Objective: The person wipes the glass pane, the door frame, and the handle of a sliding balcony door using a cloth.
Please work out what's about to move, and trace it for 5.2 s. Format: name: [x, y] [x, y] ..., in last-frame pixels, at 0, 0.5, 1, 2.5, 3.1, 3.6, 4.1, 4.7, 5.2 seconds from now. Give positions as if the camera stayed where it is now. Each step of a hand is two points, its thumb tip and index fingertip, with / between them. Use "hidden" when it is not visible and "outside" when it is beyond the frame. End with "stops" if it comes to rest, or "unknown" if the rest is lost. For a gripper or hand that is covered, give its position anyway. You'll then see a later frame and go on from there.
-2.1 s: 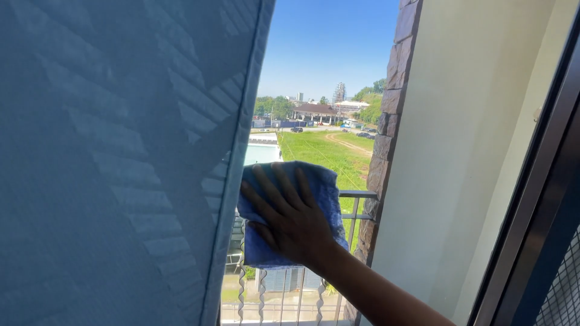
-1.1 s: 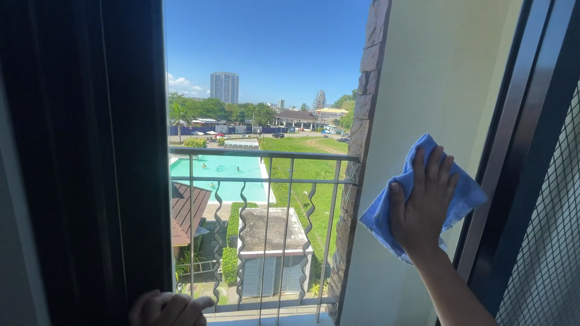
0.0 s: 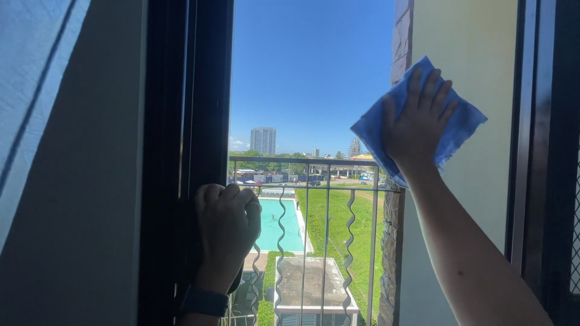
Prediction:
blue cleaning cloth: [418, 121] [380, 211] [336, 189] [379, 179] [269, 192] [267, 140] [414, 157] [334, 187] [282, 119]
left hand: [248, 200]/[251, 201] [241, 195]/[239, 195] [238, 190]/[235, 197] [230, 192]/[237, 198] [230, 198]/[231, 184] [228, 197]/[231, 182] [223, 198]/[231, 199] [232, 192]/[232, 200] [221, 197]/[221, 206]
right hand: [386, 98]/[418, 69] [332, 215]/[333, 174] [292, 180]/[311, 142] [343, 160]/[373, 128] [219, 209]/[209, 173] [220, 137]/[212, 99] [375, 136]/[389, 100] [294, 176]/[308, 138] [230, 102]/[236, 75]

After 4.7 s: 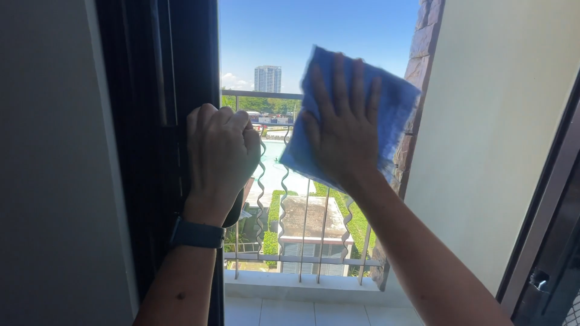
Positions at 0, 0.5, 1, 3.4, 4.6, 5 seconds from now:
blue cleaning cloth: [349, 120] [293, 45] hidden hidden [356, 174] [457, 221]
left hand: [241, 126]/[242, 135] [230, 131]/[231, 141] [225, 131]/[227, 140] [224, 133]/[232, 136] [241, 122]/[241, 131] [245, 118]/[244, 133]
right hand: [306, 108]/[322, 64] [234, 23]/outside unknown

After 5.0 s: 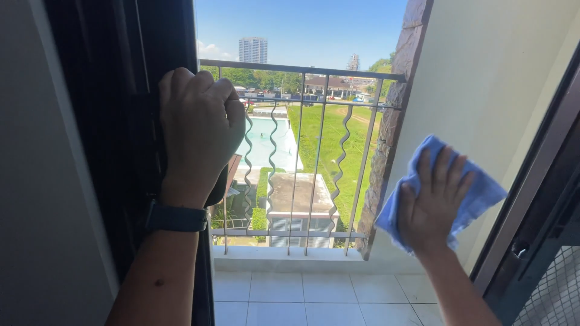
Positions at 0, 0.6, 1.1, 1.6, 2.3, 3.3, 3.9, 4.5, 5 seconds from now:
blue cleaning cloth: [439, 195] [258, 179] [252, 282] [248, 272] [258, 188] [340, 263] [359, 252] [459, 143] [447, 208]
left hand: [222, 90]/[221, 107] [215, 99]/[222, 87] [218, 97]/[223, 91] [219, 97]/[226, 91] [227, 93]/[233, 83] [222, 93]/[226, 87] [210, 93]/[220, 90] [211, 94]/[219, 93] [210, 93]/[217, 95]
right hand: [401, 184]/[424, 150] [214, 178]/[208, 142] [231, 291]/[201, 278] [228, 279]/[192, 272] [210, 202]/[202, 164] [315, 278]/[295, 253] [323, 265]/[318, 230] [425, 133]/[464, 97] [427, 196]/[466, 171]

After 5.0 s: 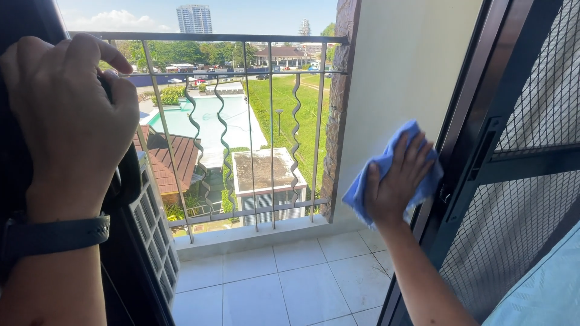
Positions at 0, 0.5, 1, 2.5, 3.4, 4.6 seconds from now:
blue cleaning cloth: [394, 174] [403, 165] [390, 123] [224, 54] [277, 138] [280, 116]
left hand: [105, 73]/[114, 74] [96, 73]/[109, 73] [120, 69]/[132, 73] [102, 74]/[108, 71] [115, 68]/[123, 66] [102, 67]/[113, 63]
right hand: [374, 164]/[408, 134] [397, 150]/[423, 124] [369, 105]/[405, 79] [171, 57]/outside [240, 132]/[262, 90] [227, 124]/[249, 74]

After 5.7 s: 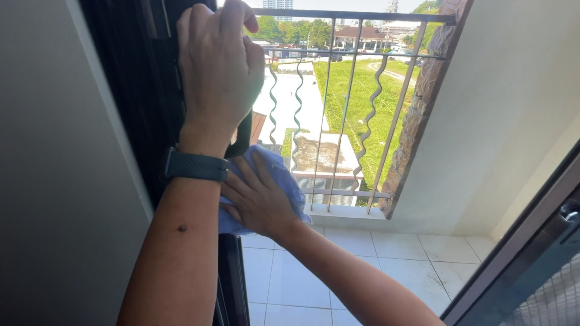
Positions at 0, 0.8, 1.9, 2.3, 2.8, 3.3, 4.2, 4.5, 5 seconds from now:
blue cleaning cloth: [263, 192] [368, 184] [324, 204] [269, 156] [383, 231] [274, 156] [243, 226] [245, 222] [455, 74]
left hand: [240, 36]/[249, 32] [389, 220]/[384, 181] [360, 218]/[363, 187] [313, 158]/[293, 119] [410, 245]/[433, 222] [311, 161]/[292, 119] [275, 227]/[253, 198] [278, 220]/[254, 191] [515, 101]/[522, 35]
right hand: [219, 207]/[207, 178] [414, 199]/[442, 158] [518, 266]/outside [522, 274]/outside [521, 279]/[572, 262] [517, 281]/[572, 262] [505, 269]/[554, 251] stops

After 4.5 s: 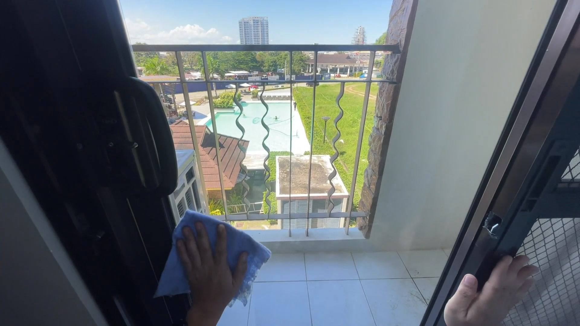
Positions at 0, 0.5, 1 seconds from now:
blue cleaning cloth: [212, 258] [396, 100] [408, 267]
left hand: [248, 253]/[220, 224] [451, 122]/[445, 65] [427, 282]/[452, 255]

